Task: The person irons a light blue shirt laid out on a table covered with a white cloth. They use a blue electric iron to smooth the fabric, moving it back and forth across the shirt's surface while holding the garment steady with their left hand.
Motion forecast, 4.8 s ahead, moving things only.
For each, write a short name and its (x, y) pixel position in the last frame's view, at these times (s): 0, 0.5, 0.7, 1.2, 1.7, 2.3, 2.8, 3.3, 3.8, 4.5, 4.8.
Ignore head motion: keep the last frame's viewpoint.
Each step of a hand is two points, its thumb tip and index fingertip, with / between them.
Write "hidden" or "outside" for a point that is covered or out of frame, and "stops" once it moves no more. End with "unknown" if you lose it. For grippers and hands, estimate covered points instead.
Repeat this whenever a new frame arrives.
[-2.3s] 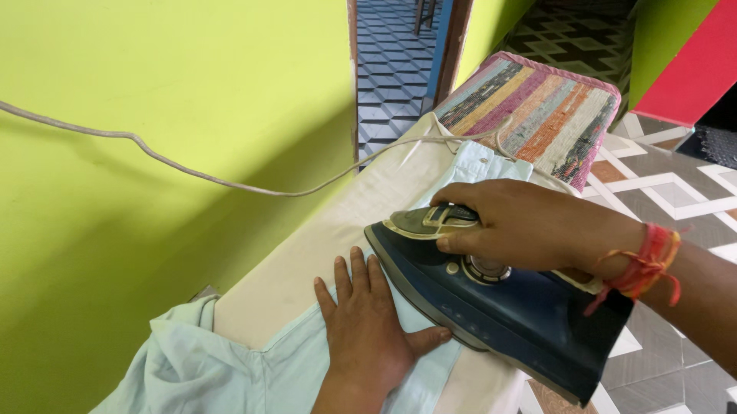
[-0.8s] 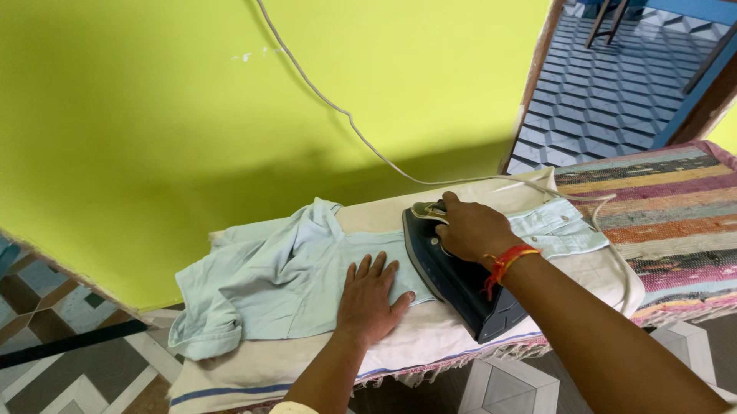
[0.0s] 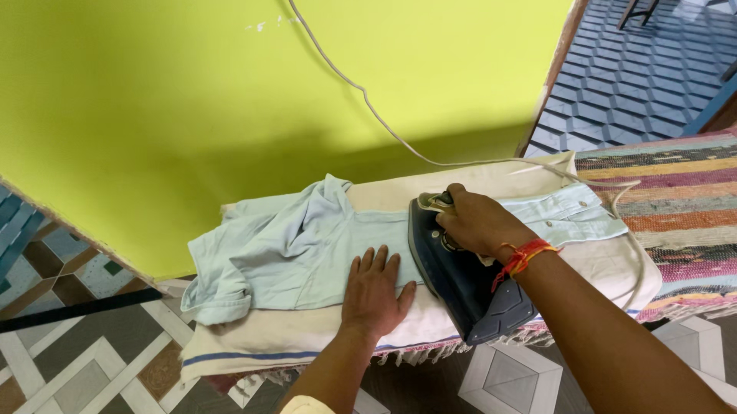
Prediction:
dark blue electric iron: (466, 271) (447, 255) (452, 270) (442, 253) (442, 260) (437, 265) (435, 271) (432, 285) (414, 259) (403, 263) (407, 280)
left hand: (411, 282)/(393, 254) (406, 281)/(389, 253) (402, 282)/(387, 254) (388, 285)/(373, 257) (378, 288)/(376, 268) (376, 287)/(371, 282) (376, 286)/(368, 263) (374, 287)/(370, 270) (355, 288)/(342, 268) stops
right hand: (443, 218)/(455, 200) (425, 203)/(429, 182) (427, 218)/(431, 197) (425, 198)/(439, 190) (419, 204)/(436, 199) (411, 211)/(429, 204) (404, 216)/(424, 207) (401, 233)/(419, 222) (385, 206)/(405, 198) (375, 208)/(395, 204) (378, 224)/(399, 216)

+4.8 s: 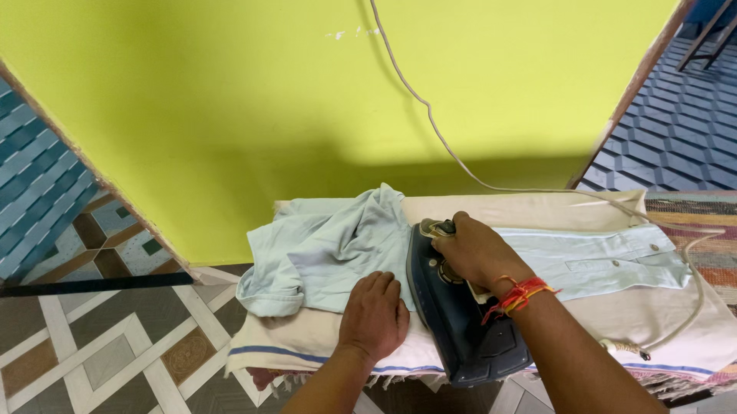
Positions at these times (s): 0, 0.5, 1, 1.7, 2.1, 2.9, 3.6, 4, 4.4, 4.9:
dark blue electric iron: (463, 302) (454, 313) (455, 316) (458, 286) (454, 280) (460, 284) (473, 297) (472, 281) (473, 276) (481, 285)
left hand: (402, 301)/(396, 285) (400, 305)/(396, 281) (400, 304)/(396, 285) (402, 303)/(396, 286) (403, 305)/(397, 289) (406, 304)/(400, 289) (406, 305)/(402, 287) (423, 309)/(415, 294) (423, 308)/(416, 293) (428, 309)/(419, 287)
right hand: (440, 241)/(460, 236) (432, 247)/(453, 239) (434, 249)/(453, 245) (439, 223)/(443, 225) (436, 215)/(442, 221) (445, 218)/(457, 221) (457, 231)/(470, 231) (457, 216)/(471, 221) (462, 214)/(477, 219) (466, 221)/(478, 222)

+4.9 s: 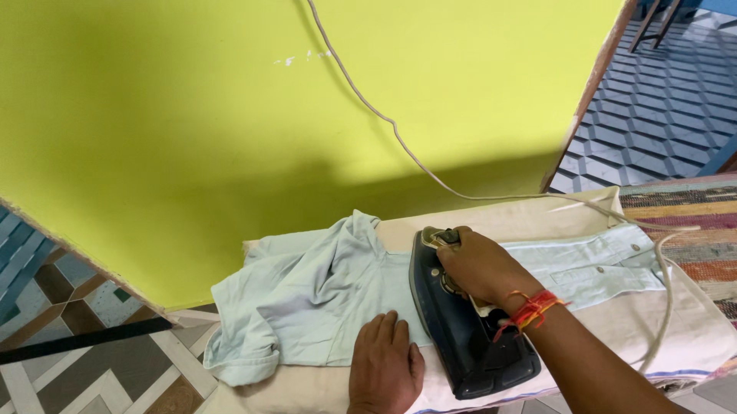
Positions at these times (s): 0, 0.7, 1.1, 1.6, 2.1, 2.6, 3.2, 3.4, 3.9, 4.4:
dark blue electric iron: (468, 314) (484, 321) (481, 311) (496, 320) (511, 330) (501, 312) (507, 316) (514, 332) (514, 317) (513, 320)
left hand: (414, 346)/(402, 322) (431, 347)/(418, 319) (433, 355)/(421, 336) (437, 349)/(422, 315) (437, 349)/(425, 315) (448, 354)/(426, 317) stops
right hand: (444, 248)/(456, 244) (463, 255)/(475, 254) (457, 245)/(472, 244) (470, 249)/(482, 248) (490, 261)/(498, 264) (478, 243)/(485, 215) (488, 246)/(491, 232) (497, 262)/(499, 247) (493, 246)/(498, 236) (493, 249)/(495, 233)

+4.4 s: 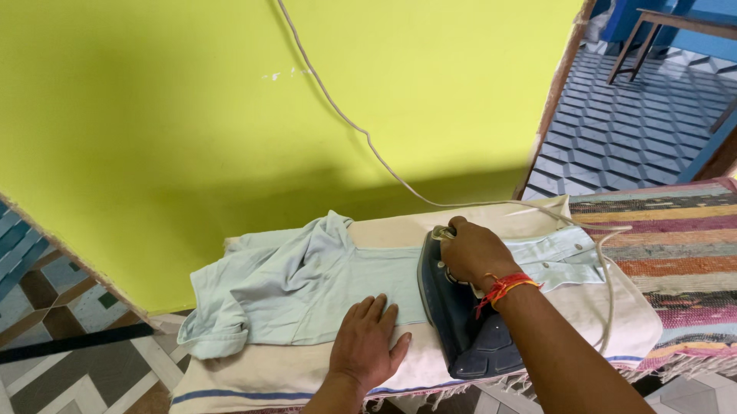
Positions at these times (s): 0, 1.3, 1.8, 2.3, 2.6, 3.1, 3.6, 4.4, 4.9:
dark blue electric iron: (468, 305) (453, 304) (455, 321) (452, 327) (440, 306) (456, 324) (462, 333) (467, 325) (479, 335)
right hand: (450, 241)/(455, 229) (434, 247)/(434, 227) (433, 264)/(434, 238) (431, 268)/(430, 243) (423, 249)/(421, 229) (436, 267)/(438, 243) (443, 276)/(445, 255) (450, 267)/(451, 246) (462, 277)/(461, 255)

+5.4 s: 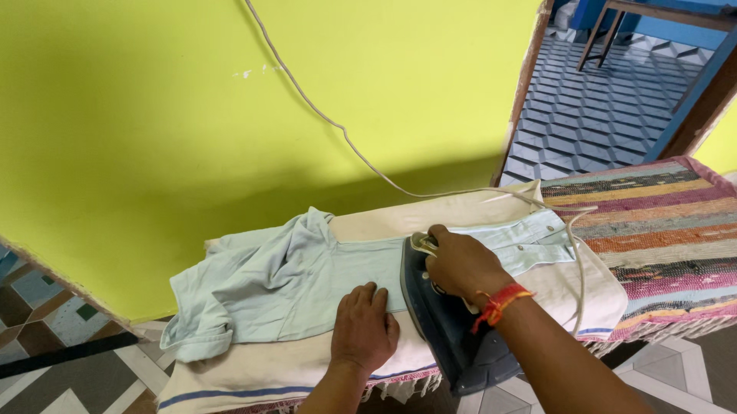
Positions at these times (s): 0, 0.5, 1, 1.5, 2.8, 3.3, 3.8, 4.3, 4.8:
dark blue electric iron: (456, 314) (451, 300) (456, 301) (462, 311) (461, 309) (469, 320) (459, 301) (451, 295) (460, 306)
right hand: (437, 260)/(436, 237) (437, 248)/(437, 227) (439, 247)/(438, 228) (441, 256)/(443, 234) (439, 258)/(441, 235) (448, 269)/(450, 248) (437, 248)/(441, 226) (431, 249)/(433, 228) (438, 260)/(440, 238)

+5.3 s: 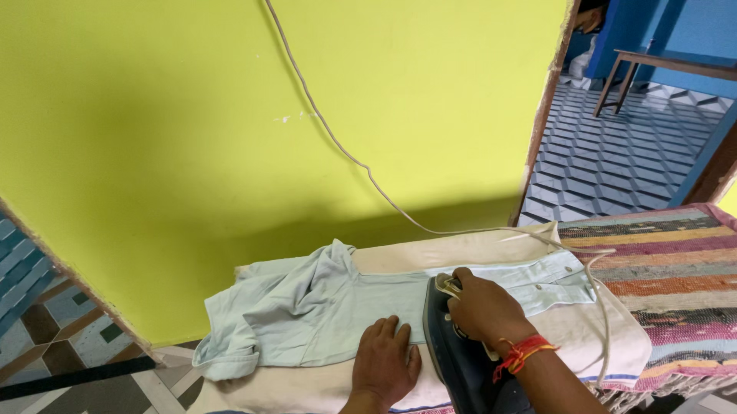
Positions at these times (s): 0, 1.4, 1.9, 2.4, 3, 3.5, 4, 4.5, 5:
dark blue electric iron: (478, 351) (470, 354) (464, 352) (466, 355) (470, 351) (459, 348) stops
left hand: (416, 349)/(406, 328) (415, 352)/(405, 330) (410, 348)/(406, 321) (443, 289)/(428, 279) (465, 286)/(428, 261) (450, 283)/(426, 257) (458, 287)/(435, 261) (456, 282)/(438, 268) (456, 278)/(435, 269)
right hand: (456, 301)/(459, 278) (449, 297)/(452, 275) (445, 297)/(448, 273) (453, 274)/(452, 274) (499, 314)/(493, 307) (454, 338)/(459, 304) (446, 348)/(469, 315) (441, 335)/(461, 328) (449, 332)/(475, 313)

